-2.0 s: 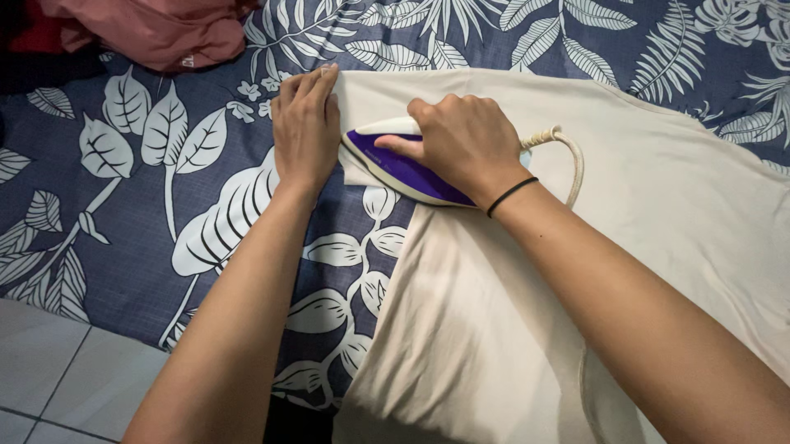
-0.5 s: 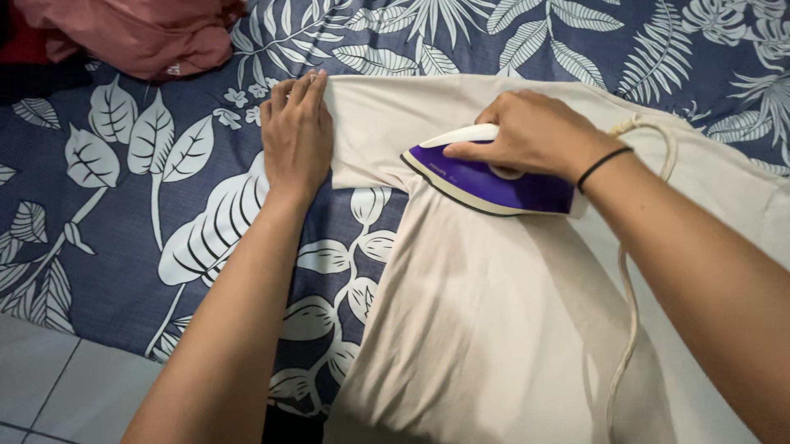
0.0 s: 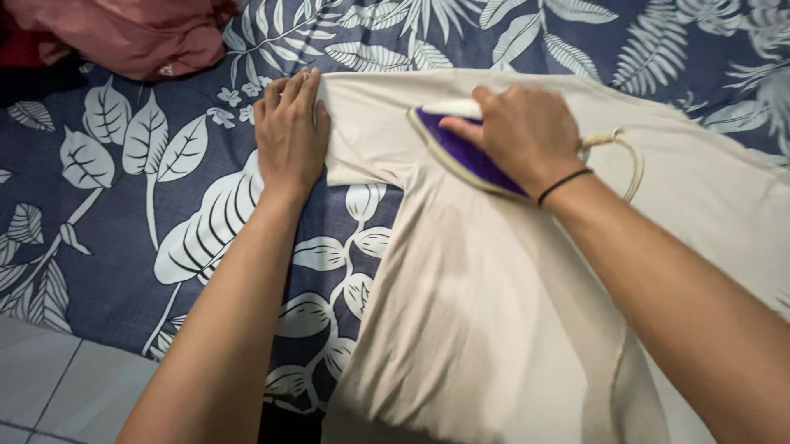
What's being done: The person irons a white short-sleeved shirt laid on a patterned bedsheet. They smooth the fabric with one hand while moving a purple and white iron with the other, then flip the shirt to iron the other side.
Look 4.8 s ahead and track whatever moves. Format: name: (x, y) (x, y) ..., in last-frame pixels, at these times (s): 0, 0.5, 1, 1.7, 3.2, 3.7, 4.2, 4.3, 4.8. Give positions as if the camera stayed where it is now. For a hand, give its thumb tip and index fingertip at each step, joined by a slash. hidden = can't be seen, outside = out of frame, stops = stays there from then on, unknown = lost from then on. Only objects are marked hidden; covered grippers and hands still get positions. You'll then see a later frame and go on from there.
purple and white iron: (488, 150) (498, 115) (512, 170) (499, 161) (427, 168) (493, 170) (470, 174) (440, 176) (412, 182)
left hand: (320, 102)/(312, 69) (325, 109)/(317, 74) (329, 102)/(322, 66) (413, 79)/(416, 72) (325, 120)/(321, 102) (327, 188)/(328, 173) (328, 173)/(324, 169) (328, 172)/(324, 168) (323, 180)/(326, 112)
right hand: (444, 126)/(487, 112) (461, 83)/(509, 101) (472, 150)/(506, 149) (461, 135)/(505, 122) (380, 156)/(419, 132) (451, 157)/(488, 145) (425, 163)/(455, 160) (393, 167)/(432, 164) (362, 177)/(394, 142)

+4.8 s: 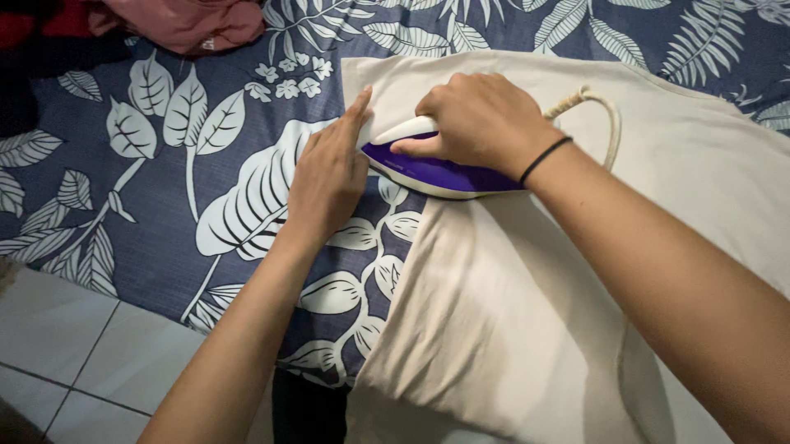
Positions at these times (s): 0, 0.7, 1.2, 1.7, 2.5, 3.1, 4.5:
purple and white iron: (447, 160) (434, 107) (456, 119) (469, 158) (524, 113) (554, 180) (545, 164)
left hand: (356, 156)/(363, 86) (369, 170)/(375, 115) (362, 107)/(365, 71) (360, 102)/(362, 62) (364, 103)/(366, 62) (446, 120)/(458, 81) (456, 124)/(465, 82)
right hand: (396, 153)/(430, 119) (388, 83)/(431, 58) (408, 96)/(455, 75) (423, 146)/(464, 122) (483, 77)/(534, 82) (506, 159)/(540, 150) (503, 131)/(549, 146)

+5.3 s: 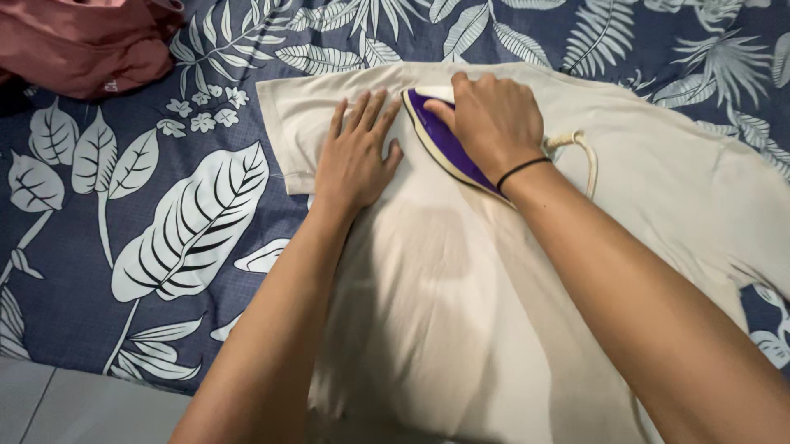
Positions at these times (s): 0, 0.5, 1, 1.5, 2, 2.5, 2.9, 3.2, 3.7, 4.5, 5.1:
purple and white iron: (467, 144) (457, 127) (563, 123) (560, 166) (543, 142) (552, 128) (537, 121) (529, 121) (517, 119) (463, 130) (469, 116)
left hand: (397, 144)/(395, 96) (408, 123)/(394, 74) (407, 119)/(397, 69) (404, 117)/(392, 69) (400, 119)/(387, 70) (403, 124)/(390, 75) (403, 125)/(390, 74) (401, 125)/(388, 74) (406, 125)/(391, 77) (272, 89)/(259, 81) (291, 83)/(276, 63)
right hand: (427, 107)/(465, 94) (423, 83)/(458, 77) (529, 77)/(564, 69) (521, 145)/(550, 141) (509, 114)/(548, 101) (515, 99)/(552, 114) (501, 85)/(536, 80) (497, 116)/(520, 87) (481, 106)/(521, 103) (427, 118)/(461, 95) (426, 84)/(467, 93)

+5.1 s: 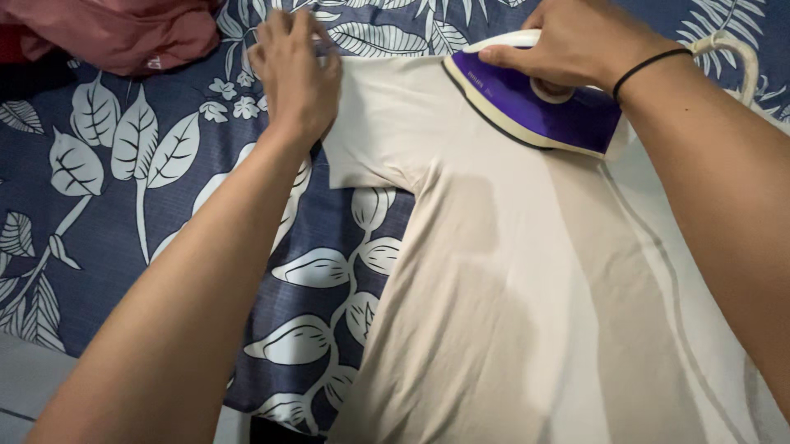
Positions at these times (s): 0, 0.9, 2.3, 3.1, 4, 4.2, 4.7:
purple and white iron: (538, 99) (484, 111) (433, 125) (419, 143) (395, 142) (400, 130) (538, 129)
left hand: (337, 55)/(322, 32) (387, 52)/(380, 36) (325, 125)/(318, 75) (308, 120)/(313, 69) (313, 113)/(310, 62) (310, 114)/(307, 65) (314, 104)/(316, 62)
right hand: (491, 59)/(538, 71) (436, 81)/(493, 64) (384, 104)/(440, 82) (361, 123)/(428, 130) (345, 111)/(395, 96) (349, 96)/(396, 82) (487, 86)/(541, 79)

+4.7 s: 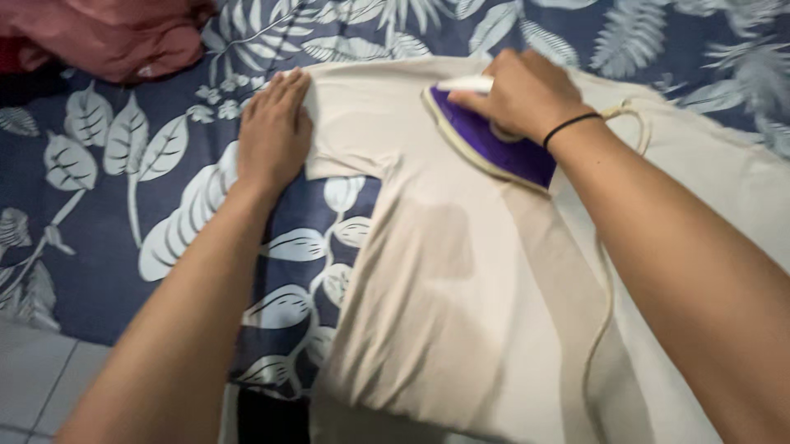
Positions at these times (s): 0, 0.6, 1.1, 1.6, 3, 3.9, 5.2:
purple and white iron: (494, 136) (500, 193) (480, 157) (489, 121) (559, 129) (528, 127) (634, 185)
left hand: (301, 114)/(303, 76) (425, 107)/(425, 90) (423, 115)/(423, 86) (436, 125)/(427, 79) (438, 122)/(427, 75) (442, 125)/(433, 76) (435, 123)/(427, 76)
right hand: (451, 99)/(495, 94) (458, 166)/(494, 154) (448, 127)/(485, 120) (460, 92)/(495, 87) (526, 95)/(571, 84) (489, 110)/(522, 102) (599, 160)/(632, 164)

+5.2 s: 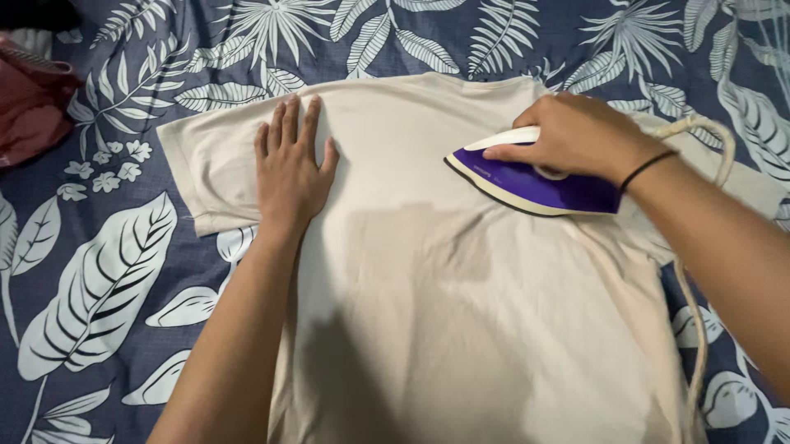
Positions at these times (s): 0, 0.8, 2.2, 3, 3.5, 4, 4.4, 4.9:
purple and white iron: (536, 176) (524, 125) (589, 176) (606, 135) (574, 180) (545, 147) (532, 119) (548, 157)
left hand: (331, 145)/(311, 98) (334, 145)/(314, 99) (452, 165)/(465, 134) (466, 113)/(465, 72) (462, 110)/(464, 72) (463, 111)/(464, 73) (463, 112)/(462, 76) (463, 109)/(468, 81)
right hand: (494, 157)/(532, 155) (481, 87)/(526, 87) (551, 146)/(599, 136) (566, 92)/(616, 96) (528, 159)/(571, 149) (509, 115)/(556, 108) (497, 85)/(545, 75) (506, 113)/(556, 110)

